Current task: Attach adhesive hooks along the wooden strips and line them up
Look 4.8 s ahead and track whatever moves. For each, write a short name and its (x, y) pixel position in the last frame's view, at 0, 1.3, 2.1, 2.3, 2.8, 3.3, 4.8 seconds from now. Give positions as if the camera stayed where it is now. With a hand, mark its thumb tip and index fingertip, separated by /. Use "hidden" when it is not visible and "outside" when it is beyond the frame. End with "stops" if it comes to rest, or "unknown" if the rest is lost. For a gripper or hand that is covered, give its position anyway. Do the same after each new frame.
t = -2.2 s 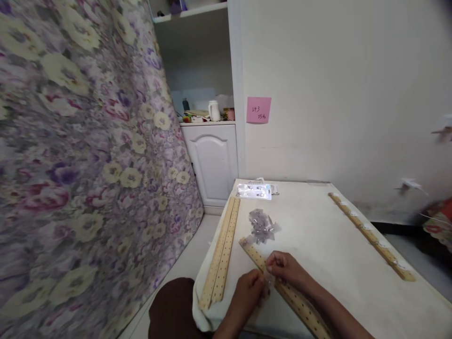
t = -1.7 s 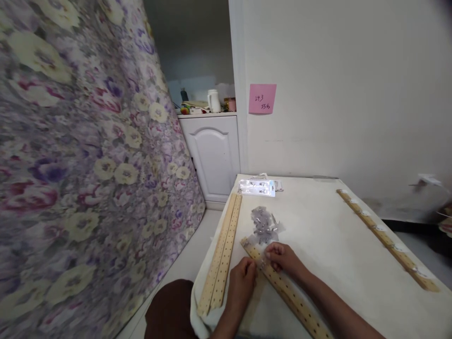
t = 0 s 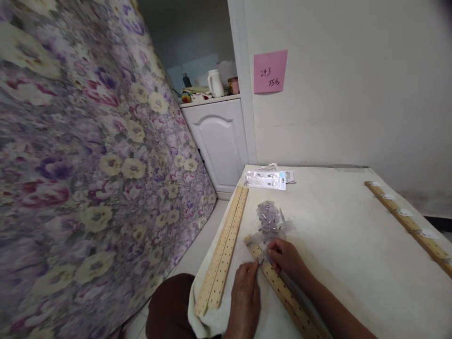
clear adhesive hook: hidden hidden (286, 236) (288, 232) (284, 237) (271, 266) (280, 278)
left hand: (256, 280)/(261, 262) (257, 277)/(262, 265) (257, 277)/(260, 265) (257, 277)/(260, 265) (259, 277)/(261, 267) (267, 272)/(270, 271) (271, 307)/(279, 292)
right hand: (269, 252)/(270, 254) (276, 247)/(276, 250) (289, 236)/(293, 243) (294, 235)/(297, 240) (291, 238)/(291, 241) (274, 269)/(276, 271) (282, 271)/(286, 271)

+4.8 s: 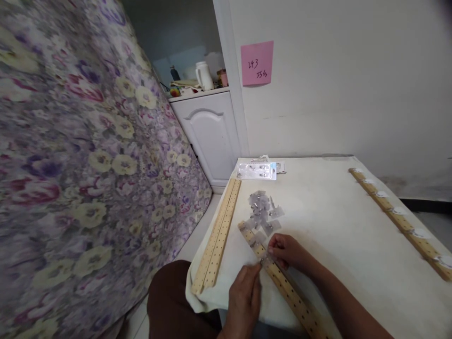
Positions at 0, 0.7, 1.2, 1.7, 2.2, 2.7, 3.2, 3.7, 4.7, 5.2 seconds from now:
clear adhesive hook: hidden hidden hidden hidden hidden (270, 231) (269, 228) (276, 249) (279, 288) (279, 287)
left hand: (258, 281)/(265, 269) (258, 286)/(268, 268) (259, 287)/(269, 268) (259, 287)/(269, 269) (258, 287)/(269, 270) (257, 288)/(267, 269) (259, 286)/(268, 275) (260, 276)/(266, 273) (277, 286)/(282, 294) (276, 286)/(280, 293)
right hand: (269, 251)/(272, 251) (271, 252)/(272, 251) (271, 251)/(272, 251) (271, 251)/(272, 251) (270, 252)/(273, 251) (275, 239)/(277, 241) (273, 230)/(275, 234) (287, 255)/(285, 257) (294, 287)/(281, 284) (293, 284)/(283, 277)

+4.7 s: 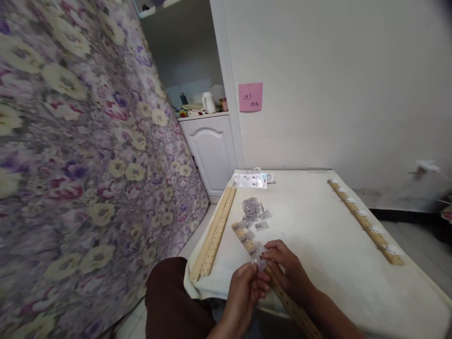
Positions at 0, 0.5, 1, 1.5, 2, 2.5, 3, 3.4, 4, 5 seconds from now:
clear adhesive hook: (260, 263) (261, 264) (263, 265) (265, 268) (267, 270) (269, 272) stops
left hand: (259, 262)/(264, 270) (259, 264)/(262, 270) (264, 272)/(264, 265) (265, 271)/(258, 265) (255, 282)/(261, 273) (256, 298)/(266, 275) stops
right hand: (272, 263)/(262, 260) (272, 261)/(264, 256) (271, 261)/(267, 253) (273, 263)/(269, 257) stops

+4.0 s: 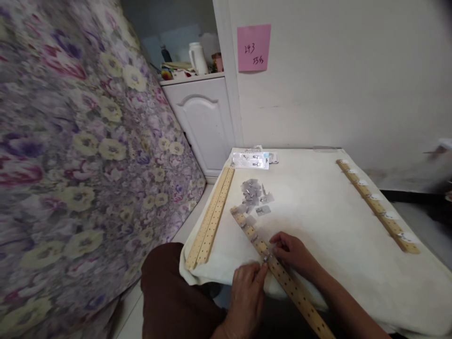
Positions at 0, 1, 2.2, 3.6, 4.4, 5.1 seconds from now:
perforated wooden strip: (275, 266) (275, 266) (275, 266) (257, 251) (253, 249) (264, 266)
clear adhesive hook: (268, 255) (268, 255) (257, 243) stops
left hand: (258, 286)/(269, 265) (257, 287)/(270, 266) (257, 286)/(267, 272) (252, 275)/(257, 274) (247, 274)/(254, 275) (248, 271)/(254, 273)
right hand: (276, 251)/(272, 246) (271, 249)/(272, 246) (284, 268)/(287, 269) (270, 273)/(272, 270) (266, 265)/(269, 260) (264, 212)/(267, 210)

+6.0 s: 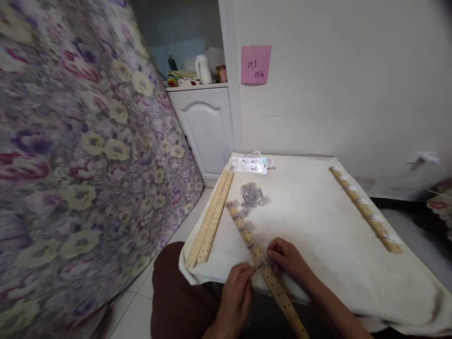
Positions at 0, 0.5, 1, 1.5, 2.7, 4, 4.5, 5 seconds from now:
right hand: (268, 253)/(270, 253) (270, 257)/(269, 255) (271, 257)/(270, 255) (271, 257)/(270, 256) (267, 260)/(267, 254) (284, 243)/(282, 244) (283, 242)/(282, 244) (283, 231)/(281, 232)

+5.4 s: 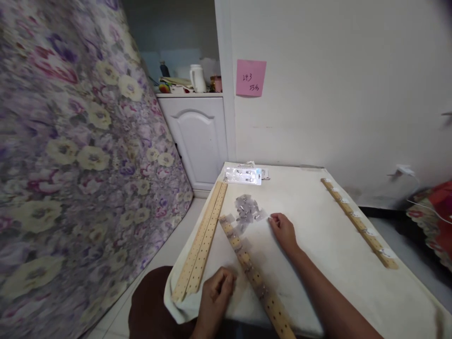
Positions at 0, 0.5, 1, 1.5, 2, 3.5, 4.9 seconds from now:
clear adhesive hook: (261, 216) (269, 220) (293, 280) (293, 331) (290, 327) stops
left hand: (233, 274)/(233, 288) (233, 274)/(233, 286) (242, 291)/(244, 297) outside (283, 336)/outside (281, 326)/outside (279, 324)/outside
right hand: (271, 219)/(271, 218) (275, 219)/(276, 223) (305, 274)/(301, 267) (298, 317)/(294, 307) stops

